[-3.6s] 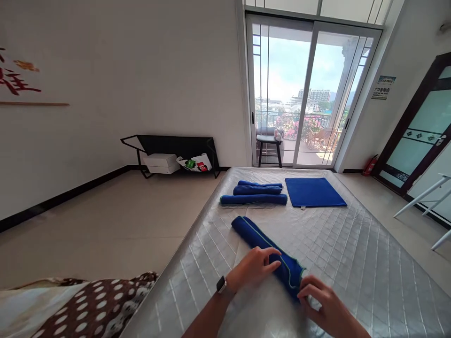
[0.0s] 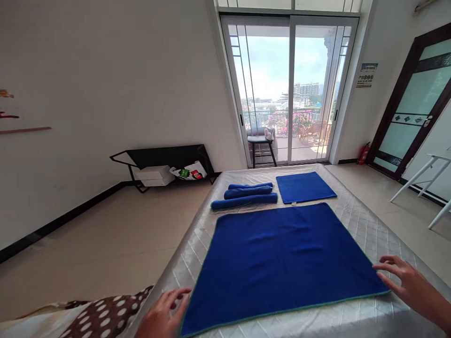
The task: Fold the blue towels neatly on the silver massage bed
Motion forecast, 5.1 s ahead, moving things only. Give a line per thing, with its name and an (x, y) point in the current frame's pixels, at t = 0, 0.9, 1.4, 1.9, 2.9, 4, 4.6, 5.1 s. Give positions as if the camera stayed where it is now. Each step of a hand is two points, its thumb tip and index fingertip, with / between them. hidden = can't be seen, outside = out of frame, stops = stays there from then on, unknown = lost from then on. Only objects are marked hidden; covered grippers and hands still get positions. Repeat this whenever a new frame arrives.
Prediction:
left hand: (191, 282)/(194, 282) (218, 217)/(217, 212) (247, 221)/(246, 212) (249, 218)/(248, 210) (226, 230)/(222, 223) (269, 218)/(267, 210) (234, 221)/(230, 213) (273, 225)/(270, 215)
right hand: (373, 270)/(368, 268) (315, 210)/(313, 203) stops

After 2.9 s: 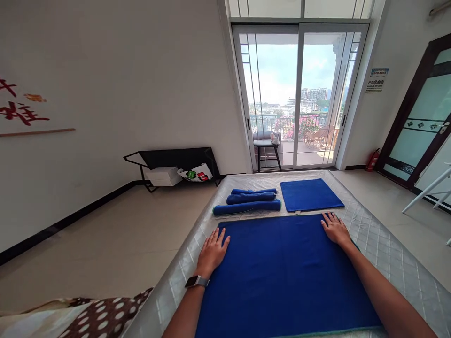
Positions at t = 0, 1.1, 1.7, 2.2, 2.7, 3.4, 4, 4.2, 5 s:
left hand: (227, 238)/(223, 229) (272, 226)/(270, 218) (236, 228)/(232, 219) (275, 235)/(273, 224) (220, 249)/(216, 237) (246, 268)/(242, 250) (264, 267)/(260, 249) (294, 268)/(292, 248) (218, 282)/(215, 264)

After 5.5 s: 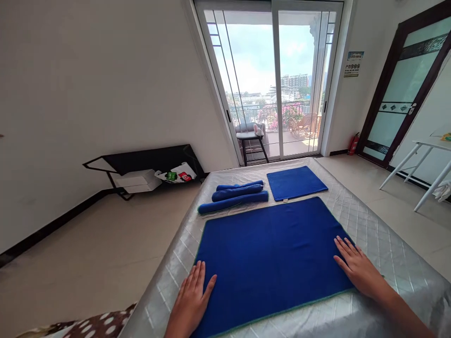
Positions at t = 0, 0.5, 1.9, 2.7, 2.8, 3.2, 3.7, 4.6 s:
left hand: (211, 281)/(207, 261) (292, 265)/(288, 242) unknown
right hand: (333, 255)/(329, 238) (336, 261)/(332, 241) (324, 231)/(322, 219) (317, 223)/(317, 212) (317, 223)/(317, 212) (317, 219)/(317, 210) (310, 207)/(311, 198) (310, 207)/(311, 199)

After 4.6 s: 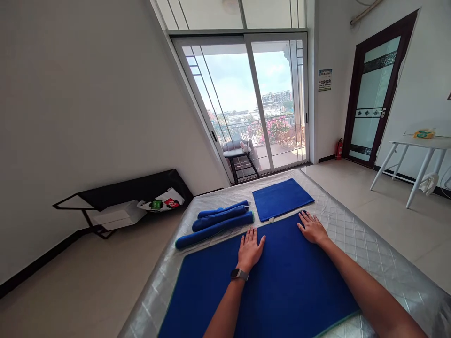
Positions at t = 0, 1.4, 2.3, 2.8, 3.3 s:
blue towel with green trim: (259, 282) (259, 282) (259, 282) (258, 272) (257, 270)
left hand: (263, 238)/(256, 229) (203, 257)/(195, 251) (310, 212)/(302, 215) unknown
right hand: (297, 223)/(299, 213) (298, 222)/(297, 213) (368, 297)/(374, 311) (370, 295)/(374, 309) (373, 296)/(377, 308)

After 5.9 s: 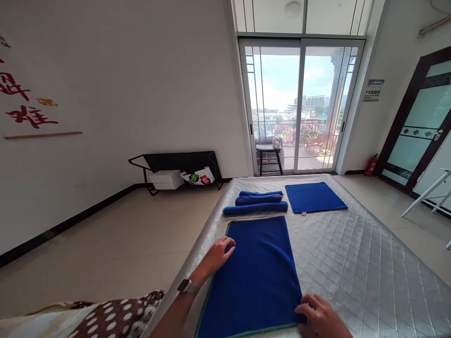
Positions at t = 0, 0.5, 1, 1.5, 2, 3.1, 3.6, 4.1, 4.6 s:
blue towel with green trim: (254, 268) (256, 269) (256, 269) (256, 264) outside hidden (285, 327) (279, 286) (279, 269)
right hand: (304, 319)/(294, 315) (305, 315)/(298, 323) (308, 312)/(296, 310) (300, 281)/(289, 276) (371, 262)/(373, 260) outside (320, 237)/(312, 238) (301, 221)/(297, 221) (301, 217)/(297, 216)

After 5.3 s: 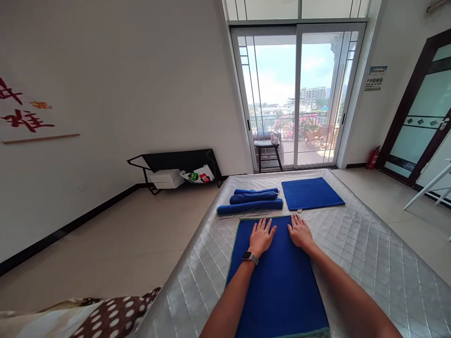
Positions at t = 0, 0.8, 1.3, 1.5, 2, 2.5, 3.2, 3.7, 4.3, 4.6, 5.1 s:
left hand: (274, 228)/(271, 219) (269, 225)/(265, 217) (272, 237)/(265, 227) (254, 242)/(246, 232) (254, 242)/(244, 232) (295, 254)/(292, 239) (244, 274)/(237, 255) (249, 272)/(241, 252) (291, 285)/(288, 259) (248, 301)/(241, 273) (243, 305)/(233, 276)
right hand: (288, 225)/(292, 215) (288, 224)/(291, 214) (288, 224)/(291, 214) (288, 224)/(291, 214) (290, 241)/(293, 229) (290, 243)/(291, 229) (289, 242)/(292, 229) (292, 272)/(297, 252) (293, 272)/(297, 252) (293, 271)/(297, 251) (296, 298)/(300, 270)

